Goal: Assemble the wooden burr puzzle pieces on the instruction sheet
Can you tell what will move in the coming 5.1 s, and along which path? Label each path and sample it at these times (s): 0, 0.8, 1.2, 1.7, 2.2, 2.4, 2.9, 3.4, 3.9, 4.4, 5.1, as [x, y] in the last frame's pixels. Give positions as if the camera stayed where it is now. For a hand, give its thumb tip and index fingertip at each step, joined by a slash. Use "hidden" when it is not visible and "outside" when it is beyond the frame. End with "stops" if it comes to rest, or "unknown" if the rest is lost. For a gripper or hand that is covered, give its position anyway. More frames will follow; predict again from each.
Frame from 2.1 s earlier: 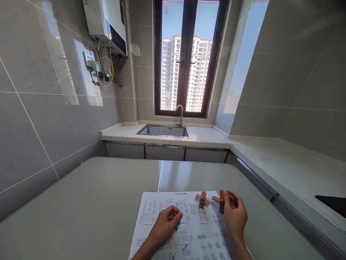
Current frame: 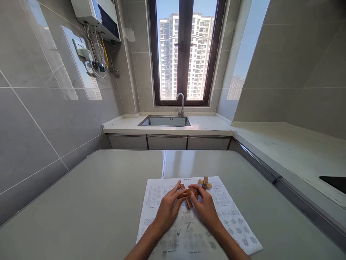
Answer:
reddish-brown wooden burr puzzle: [187, 195] [185, 195] [182, 195] [172, 189] [177, 193] [182, 196] [184, 197] [182, 202] stops
left hand: [184, 198]/[189, 190] [181, 191]/[186, 187] [178, 189]/[182, 188] [166, 180]/[170, 184] [170, 183]/[173, 187] [174, 186]/[177, 190] [175, 187]/[176, 192] [168, 183]/[169, 193] [172, 192]/[172, 195] [178, 196]/[179, 194] [188, 222]/[183, 191]
right hand: [190, 190]/[188, 189] [183, 210]/[186, 180] [185, 201]/[188, 181] [180, 214]/[181, 191] [180, 215]/[181, 189] [180, 214]/[186, 182] [183, 205]/[187, 183] [184, 197]/[189, 182] [182, 206]/[183, 186] [190, 207]/[185, 186] [188, 205]/[183, 186]

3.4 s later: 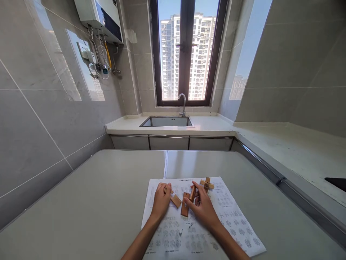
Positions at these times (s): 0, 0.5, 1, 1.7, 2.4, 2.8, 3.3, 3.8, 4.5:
reddish-brown wooden burr puzzle: [185, 201] [185, 203] [184, 205] [184, 203] [172, 193] [160, 187] [155, 188] stops
left hand: [170, 183]/[171, 193] [175, 191]/[174, 195] [181, 196]/[181, 194] [191, 222]/[186, 190] [178, 197]/[174, 183] [166, 187]/[161, 177] [187, 212]/[190, 209] stops
right hand: [187, 197]/[191, 182] [185, 206]/[185, 186] [193, 207]/[187, 186] [190, 204]/[186, 186] [190, 201]/[184, 191] [191, 201]/[184, 194] [192, 203]/[186, 205] [195, 193]/[199, 181] [197, 191]/[202, 183]

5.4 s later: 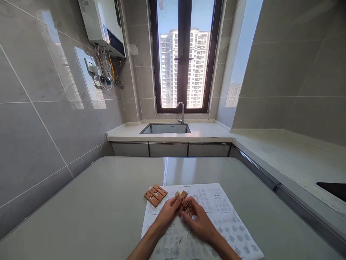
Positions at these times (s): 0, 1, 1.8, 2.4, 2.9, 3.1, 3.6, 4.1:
left hand: [181, 195]/[188, 202] [185, 219]/[189, 198] [191, 215]/[185, 193] [191, 215]/[186, 193] [191, 217]/[187, 193] [190, 215]/[187, 193] [189, 217]/[187, 195] [183, 212]/[180, 196]
right hand: [182, 211]/[183, 209] [184, 214]/[186, 220] [186, 205]/[184, 205] [186, 205]/[185, 205] [186, 206]/[186, 206] [186, 207]/[184, 201] [185, 205]/[183, 200] [188, 199]/[186, 198]

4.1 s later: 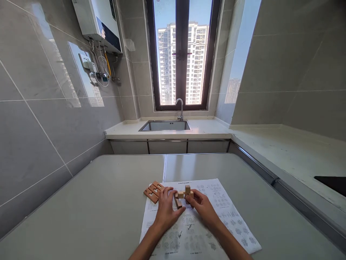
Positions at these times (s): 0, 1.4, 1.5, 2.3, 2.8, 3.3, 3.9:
light tan wooden burr puzzle: [183, 196] [187, 198] [187, 196] [181, 194] [180, 198] [181, 200] [174, 193]
left hand: [182, 208]/[179, 193] [181, 193]/[186, 204] [181, 193]/[186, 203] [178, 193]/[176, 196] [174, 198]/[174, 199] [180, 209]/[180, 195] [173, 199]/[177, 192]
right hand: [187, 196]/[184, 194] [189, 199]/[183, 212] [190, 198]/[184, 209] [189, 193]/[187, 206] [192, 199]/[190, 191] [187, 199]/[184, 196] [184, 204]/[180, 201]

